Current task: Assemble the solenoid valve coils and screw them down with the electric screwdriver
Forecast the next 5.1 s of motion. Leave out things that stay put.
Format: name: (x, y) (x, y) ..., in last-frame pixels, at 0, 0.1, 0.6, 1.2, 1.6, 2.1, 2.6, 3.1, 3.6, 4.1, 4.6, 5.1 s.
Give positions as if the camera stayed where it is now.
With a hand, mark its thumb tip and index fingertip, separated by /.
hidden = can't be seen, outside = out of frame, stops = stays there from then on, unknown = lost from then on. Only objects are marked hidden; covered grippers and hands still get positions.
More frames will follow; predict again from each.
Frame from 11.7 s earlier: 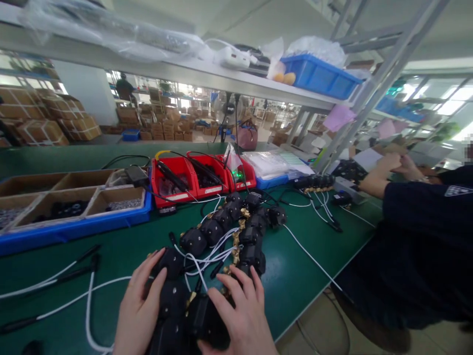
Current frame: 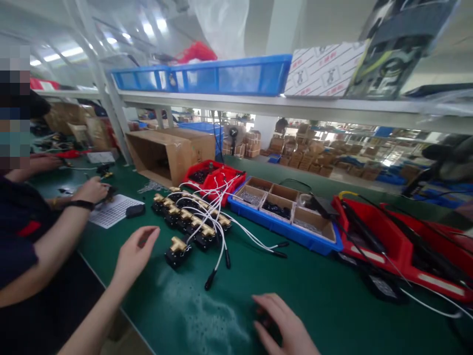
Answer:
solenoid valve with brass tee: (177, 252) (177, 252) (190, 267) (218, 252) (216, 254) (221, 242) (222, 254) (240, 278) (272, 300) (298, 310) (305, 308) (305, 308)
row of solenoid valves with brass tees: (185, 221) (185, 221) (185, 221) (185, 225) (185, 227) (186, 226) (185, 231) (189, 252) (205, 272) (224, 291) (228, 294) (228, 294)
solenoid valve with brass tee: hidden hidden hidden hidden hidden hidden hidden (227, 225) (227, 225) (227, 225) (235, 235) (229, 229)
left hand: (154, 231)/(153, 231) (162, 235)/(161, 235) (169, 260)/(177, 260) (155, 193)/(153, 193) (156, 193)/(158, 197) (163, 199)/(162, 200) unknown
right hand: (279, 327)/(265, 308) (244, 311)/(233, 289) (189, 284)/(195, 259) (219, 264)/(223, 255) (215, 266)/(217, 253) (219, 250)/(223, 241) (220, 264)/(223, 253) (240, 290)/(241, 276) (278, 319)/(274, 300) (316, 336)/(302, 299) (247, 249)/(249, 231) (226, 237)/(233, 227)

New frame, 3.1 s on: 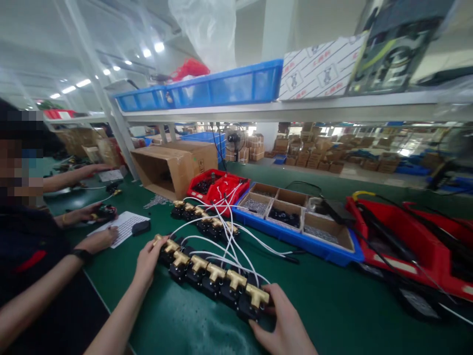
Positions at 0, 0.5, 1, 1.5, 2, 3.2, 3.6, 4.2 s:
solenoid valve with brass tee: (254, 301) (292, 330) (325, 345) (334, 342) (334, 342) hidden hidden hidden
row of solenoid valves with brass tees: (198, 270) (215, 294) (237, 318) (241, 321) (241, 321) hidden hidden hidden
solenoid valve with brass tee: (217, 228) (217, 228) (217, 228) (225, 234) (224, 232) (225, 244) (222, 246) hidden
solenoid valve with brass tee: (231, 232) (231, 232) (231, 232) (246, 250) (239, 242) (246, 260) (250, 264) (244, 261)
left hand: (165, 236)/(166, 237) (174, 258)/(173, 256) (196, 257)/(179, 246) (226, 236)/(224, 227) (227, 235)/(220, 234) (237, 242)/(240, 232) (240, 275)/(250, 257) (234, 270)/(241, 255)
right hand: (255, 316)/(255, 298) outside/(295, 330) outside/(329, 331) (259, 266)/(261, 245) (236, 252)/(243, 240) (248, 250)/(248, 248) (261, 279)/(252, 255) (251, 234)/(251, 237)

